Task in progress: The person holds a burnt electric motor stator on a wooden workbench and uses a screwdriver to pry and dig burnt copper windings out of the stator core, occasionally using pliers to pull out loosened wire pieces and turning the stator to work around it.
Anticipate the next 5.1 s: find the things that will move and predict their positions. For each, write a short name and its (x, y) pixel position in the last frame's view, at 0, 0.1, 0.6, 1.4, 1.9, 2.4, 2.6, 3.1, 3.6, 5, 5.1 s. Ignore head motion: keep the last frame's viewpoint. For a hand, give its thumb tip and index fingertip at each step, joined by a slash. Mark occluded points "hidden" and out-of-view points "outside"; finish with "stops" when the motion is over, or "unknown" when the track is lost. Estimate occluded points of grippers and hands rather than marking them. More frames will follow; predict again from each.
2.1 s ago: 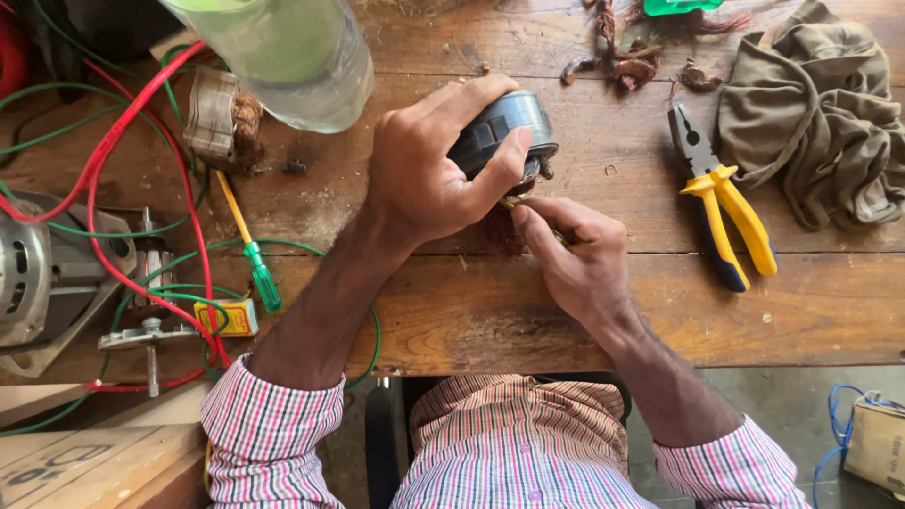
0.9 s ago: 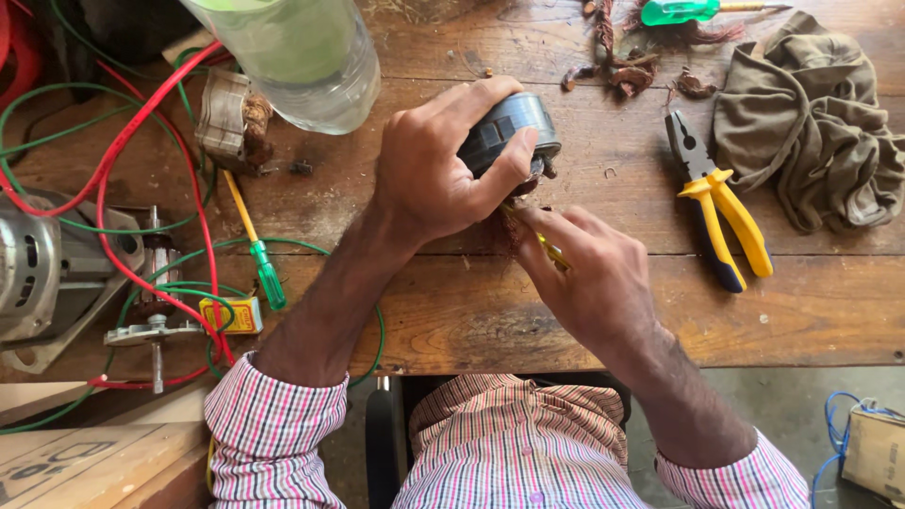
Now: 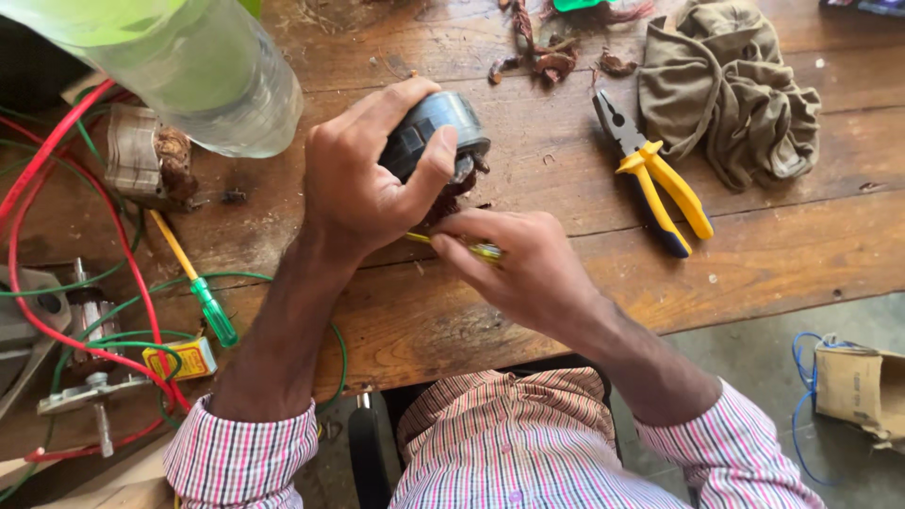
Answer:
round blue-grey motor stator: (437, 141) (437, 141) (437, 142) (436, 140) (439, 141) (439, 141) (439, 140) (431, 146) (420, 156) (427, 153) (411, 131)
small yellow screwdriver: (464, 247) (480, 235) (573, 189) (573, 189) (573, 189) (573, 189) (573, 189) (573, 189) (573, 189) (500, 214) (492, 198)
frayed tuft of burnt copper wire: (444, 211) (444, 211) (444, 211) (449, 203) (452, 210) (449, 210) (449, 211) (444, 229) (444, 229) hidden hidden
left hand: (447, 130)/(431, 86) (447, 132)/(430, 87) (448, 135)/(432, 84) (443, 132)/(428, 86) (445, 132)/(431, 90) (442, 130)/(429, 91) (442, 126)/(428, 90) (441, 129)/(417, 89) (415, 112)/(380, 71) (424, 82)/(425, 82) (407, 48)/(409, 52)
right hand: (438, 245)/(438, 228) (461, 249)/(464, 220) (501, 223)/(502, 191) (445, 213)/(453, 194) (454, 228)/(454, 210) (451, 238)/(438, 211) (459, 247)/(450, 219) (514, 234)/(526, 199) (474, 225)/(486, 139) (514, 215)/(501, 202) (493, 193)/(484, 179)

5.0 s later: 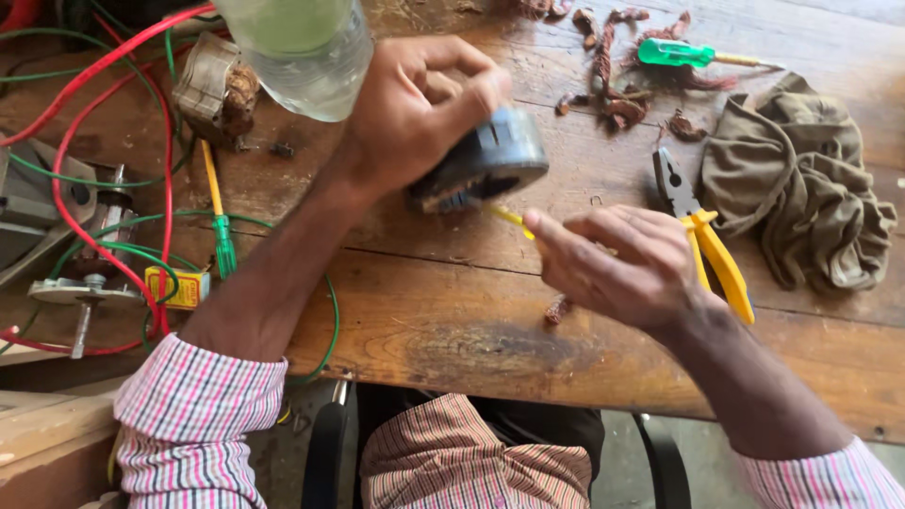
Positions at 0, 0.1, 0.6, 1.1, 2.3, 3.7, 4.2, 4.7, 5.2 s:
round blue-grey motor stator: (478, 158) (469, 132) (466, 113) stops
small yellow screwdriver: (534, 232) (532, 214) (505, 189) (499, 185) (498, 186) (514, 201) (515, 204) (502, 199) (494, 194)
left hand: (495, 87)/(495, 91) (487, 50)/(488, 58) (477, 80)/(453, 115) (471, 81)/(461, 121) stops
right hand: (548, 245)/(538, 224) (532, 217)/(527, 197) (516, 209)/(502, 184) (510, 210)/(495, 181) (505, 212)/(486, 178) (513, 206)/(507, 181) (510, 205)/(504, 186) (501, 221)/(487, 184) (500, 217)/(483, 181)

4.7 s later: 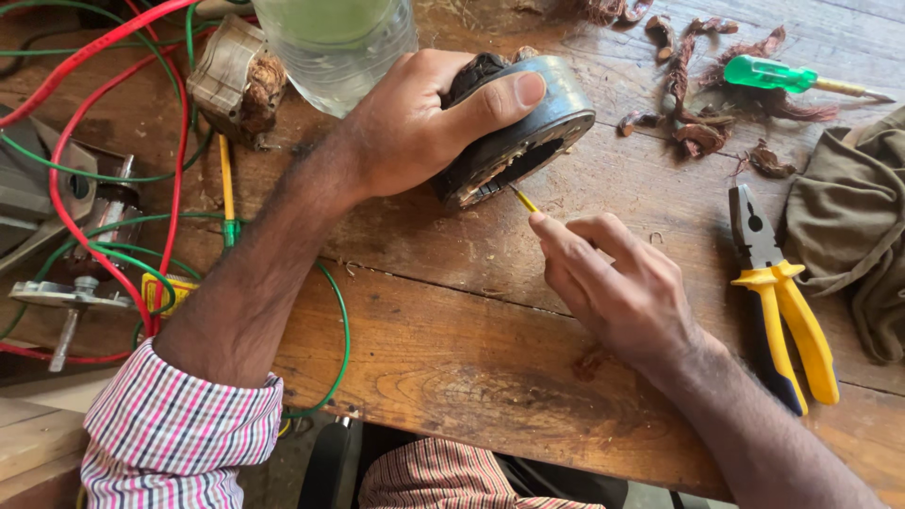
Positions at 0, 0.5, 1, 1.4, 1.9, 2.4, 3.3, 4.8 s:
right hand: (544, 253)/(534, 211) (546, 251)/(532, 209) (554, 253)/(539, 218) (552, 256)/(535, 222) (556, 248)/(540, 213) (562, 239)/(551, 209) stops

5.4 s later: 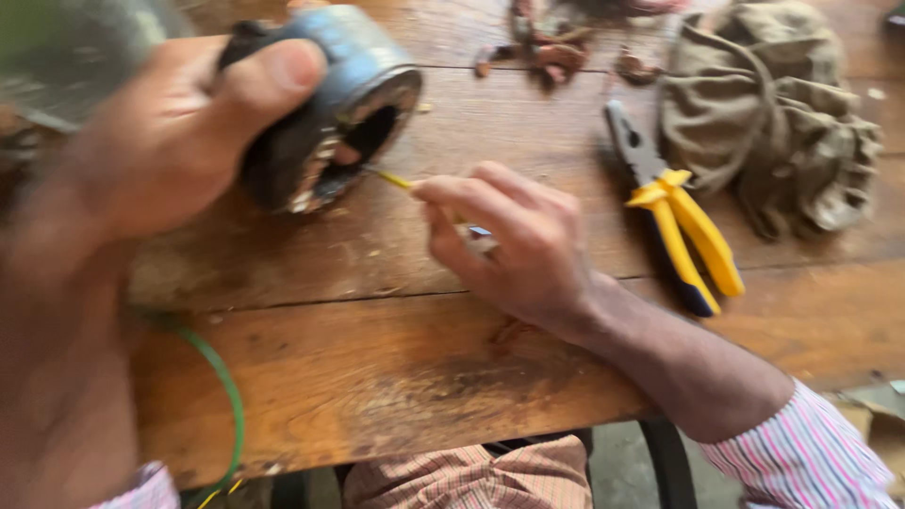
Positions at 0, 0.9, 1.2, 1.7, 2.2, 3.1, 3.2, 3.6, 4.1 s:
small yellow screwdriver: (436, 202) (432, 198) (429, 198) (428, 183) (452, 177) (427, 174) stops
left hand: (296, 65)/(344, 120) (301, 59)/(337, 114) (305, 56)/(340, 109) (305, 51)/(335, 115) (313, 56)/(327, 109) (298, 59)/(328, 97) (291, 58)/(335, 106) (290, 57)/(333, 105) (291, 66)/(308, 104)
right hand: (433, 210)/(422, 187) (429, 206)/(413, 178) (419, 208)/(404, 166) (422, 200)/(402, 156) (437, 180)/(426, 152) (427, 195)/(416, 157) (426, 198)/(415, 158) stops

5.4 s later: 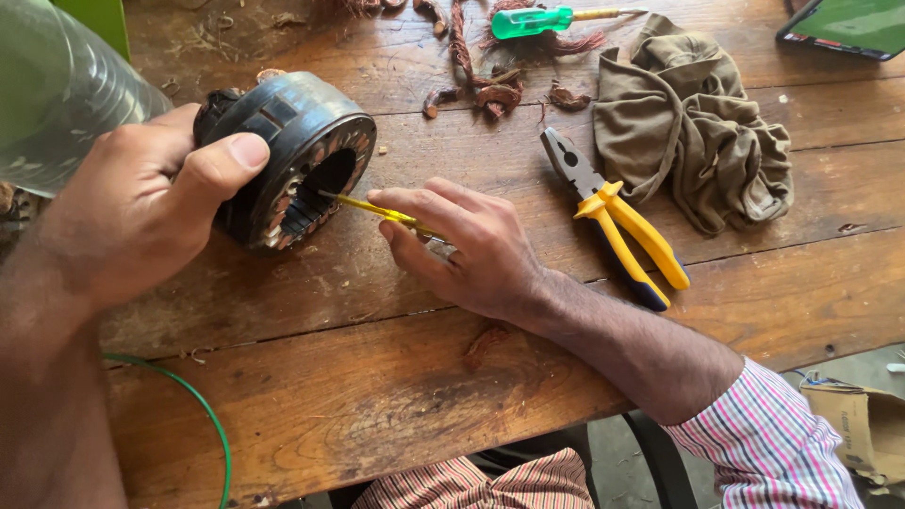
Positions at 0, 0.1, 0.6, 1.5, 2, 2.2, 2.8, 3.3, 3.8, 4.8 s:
small yellow screwdriver: (392, 216) (391, 217) (392, 218) (391, 218) (391, 219) (392, 219) (405, 215) (393, 215) (393, 215) (410, 206)
left hand: (248, 145)/(256, 159) (249, 145)/(266, 153) (243, 140)/(283, 143) (253, 149)/(260, 189) (257, 146)/(262, 187) (259, 143)/(271, 169) (272, 138)/(272, 123) (272, 141)/(276, 142) (274, 137)/(267, 140) (274, 136)/(281, 144)
right hand: (387, 232)/(375, 196) (387, 232)/(375, 196) (389, 233)/(374, 198) (389, 235)/(374, 200) (389, 236)/(374, 201) (390, 236)/(374, 201) (393, 223)/(385, 191) (382, 228)/(382, 204) (392, 232)/(380, 214) (394, 213)/(391, 193)

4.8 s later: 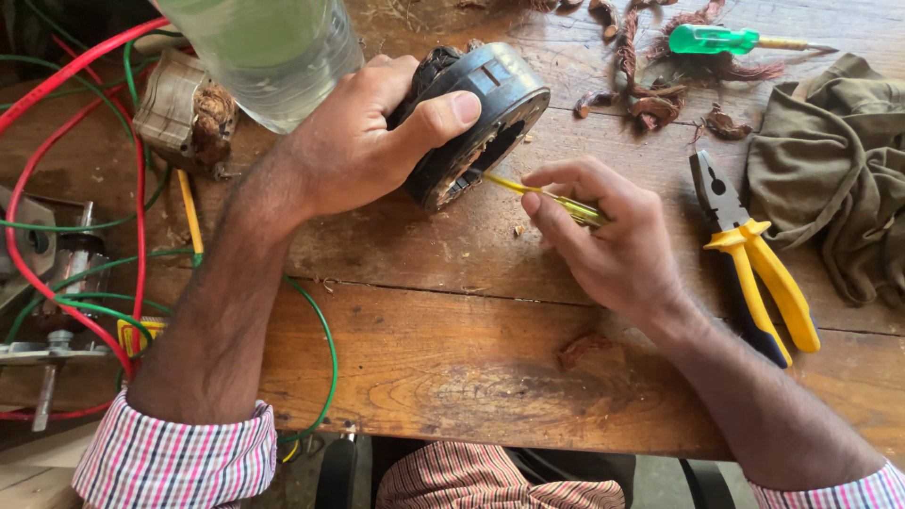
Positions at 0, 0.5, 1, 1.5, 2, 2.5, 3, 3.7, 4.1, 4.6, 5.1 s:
round blue-grey motor stator: (474, 126) (476, 125) (475, 125) (475, 125) (482, 119) (477, 123) (473, 131) (480, 151) (485, 163) (487, 164) (489, 156)
small yellow screwdriver: (546, 199) (538, 217) (530, 214) (546, 181) (556, 181) (598, 243) (517, 199) (510, 210) (503, 231) (495, 231) (502, 227)
left hand: (466, 106)/(450, 117) (465, 105)/(452, 115) (465, 106)/(455, 115) (466, 108)/(454, 122) (481, 100)/(479, 54) (487, 92)/(483, 68) (487, 95)/(467, 64) (468, 88)/(474, 87) (477, 109)/(479, 93) (479, 110)/(480, 95) (478, 109)/(481, 70)
right hand: (529, 202)/(531, 183) (531, 225)/(530, 209) (526, 232)/(516, 205) (541, 205)/(537, 167) (540, 206)/(559, 197) (586, 260)/(590, 246) (508, 199)/(479, 146) (509, 217)/(479, 169) (504, 233)/(474, 188) (482, 219)/(485, 179) (488, 201)/(497, 177)

